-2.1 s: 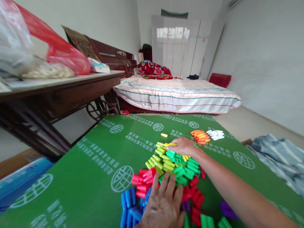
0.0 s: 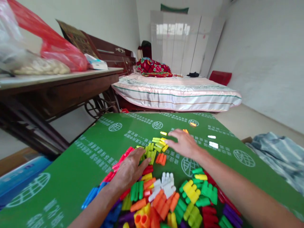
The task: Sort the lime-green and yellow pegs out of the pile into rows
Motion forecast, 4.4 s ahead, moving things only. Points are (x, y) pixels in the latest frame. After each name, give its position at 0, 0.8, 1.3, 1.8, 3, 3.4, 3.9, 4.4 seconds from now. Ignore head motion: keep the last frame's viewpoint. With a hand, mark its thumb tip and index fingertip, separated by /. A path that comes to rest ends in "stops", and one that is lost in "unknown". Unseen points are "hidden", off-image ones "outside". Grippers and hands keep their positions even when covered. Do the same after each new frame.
pile of colorful plastic pegs: (161, 190) (164, 188) (160, 195) (159, 212) outside outside outside (150, 224)
left hand: (149, 159)/(147, 152) (139, 161)/(136, 152) (142, 159)/(140, 149) (152, 152)/(152, 151) (164, 224)/(165, 207) outside outside outside
right hand: (167, 143)/(169, 137) (199, 134)/(199, 135) (160, 138)/(160, 133) (149, 169)/(147, 164) (185, 177)/(182, 167) (162, 173)/(161, 165) (161, 178)/(159, 167) outside/(204, 227)

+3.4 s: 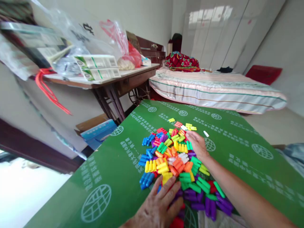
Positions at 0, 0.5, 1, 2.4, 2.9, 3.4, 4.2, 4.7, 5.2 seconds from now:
pile of colorful plastic pegs: (177, 165) (175, 163) (176, 157) (168, 151) (166, 152) (169, 157) (168, 159) (169, 160) (170, 159)
blue peg block: hidden hidden hidden hidden hidden hidden (142, 144) (151, 141) (155, 149)
left hand: outside/(182, 202) (174, 197)/(176, 180) (175, 179)/(174, 163) (173, 152)/(172, 145) (181, 182)/(183, 168) (157, 156)/(151, 145) (144, 151)/(140, 142) (153, 146)/(155, 143) (151, 145)/(153, 141)
right hand: (186, 135)/(185, 133) (186, 137)/(184, 133) (213, 204)/(209, 170) (180, 144)/(182, 137) (182, 144)/(182, 138) (186, 142)/(186, 138) (187, 143)/(185, 142) stops

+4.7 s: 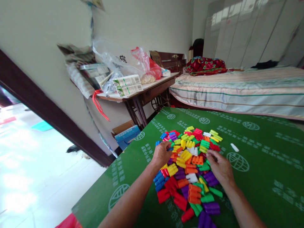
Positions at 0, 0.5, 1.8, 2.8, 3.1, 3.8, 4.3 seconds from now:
blue peg block: (169, 148) (172, 156) (174, 154) hidden hidden (176, 147) (176, 147)
left hand: (170, 153)/(173, 150) (168, 152)/(170, 148) (171, 158)/(177, 155) (188, 149)/(192, 147) (188, 151)/(190, 149) (199, 158)/(202, 160) (201, 159)/(200, 158)
right hand: (208, 154)/(206, 152) (208, 154)/(206, 153) (207, 154)/(205, 152) (198, 156)/(194, 151) (202, 154)/(197, 150) (207, 158)/(203, 152) (212, 161)/(206, 155)

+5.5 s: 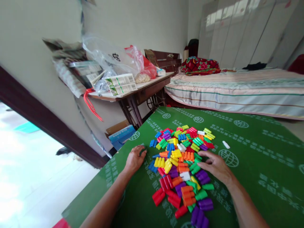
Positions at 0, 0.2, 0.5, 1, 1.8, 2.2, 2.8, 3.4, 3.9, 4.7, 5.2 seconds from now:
left hand: (146, 151)/(146, 149) (146, 144)/(146, 142) (149, 136)/(147, 134) (150, 136)/(147, 134) stops
right hand: (199, 163)/(197, 154) (200, 162)/(198, 156) (202, 156)/(199, 154) (206, 153)/(205, 152) (209, 153)/(210, 151) (209, 153)/(209, 151) (208, 153)/(207, 151) (209, 152)/(208, 150) (200, 158)/(199, 156) (193, 164)/(192, 162) (197, 172)/(197, 170)

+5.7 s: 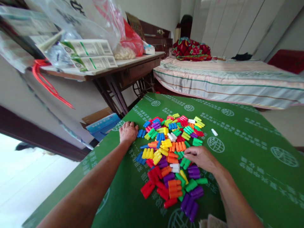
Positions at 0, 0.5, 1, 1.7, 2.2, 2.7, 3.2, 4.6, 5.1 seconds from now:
green peg block: hidden hidden hidden hidden hidden (183, 155) (182, 154) (181, 150) (181, 147)
right hand: (185, 156)/(184, 159) (186, 161)/(184, 156) (183, 161)/(185, 158) (187, 161)/(184, 155) (186, 161)/(182, 158) (188, 161)/(184, 157) (184, 164)/(182, 157) (185, 158)/(180, 150) (188, 148)/(182, 144)

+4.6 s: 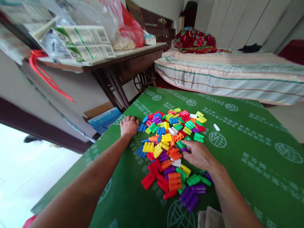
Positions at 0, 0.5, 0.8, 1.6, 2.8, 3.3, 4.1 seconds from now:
purple peg block: (185, 150) (189, 146) (189, 148) (190, 147) (187, 142) (187, 136) (202, 132)
green peg block: (181, 144) (181, 142) (180, 141) (181, 137) (177, 144) stops
right hand: (185, 152)/(180, 145) (189, 143)/(183, 138) (186, 141)/(184, 139) (185, 138)/(186, 138) (186, 137)/(186, 135) (185, 138)/(185, 131) (200, 130)/(200, 129)

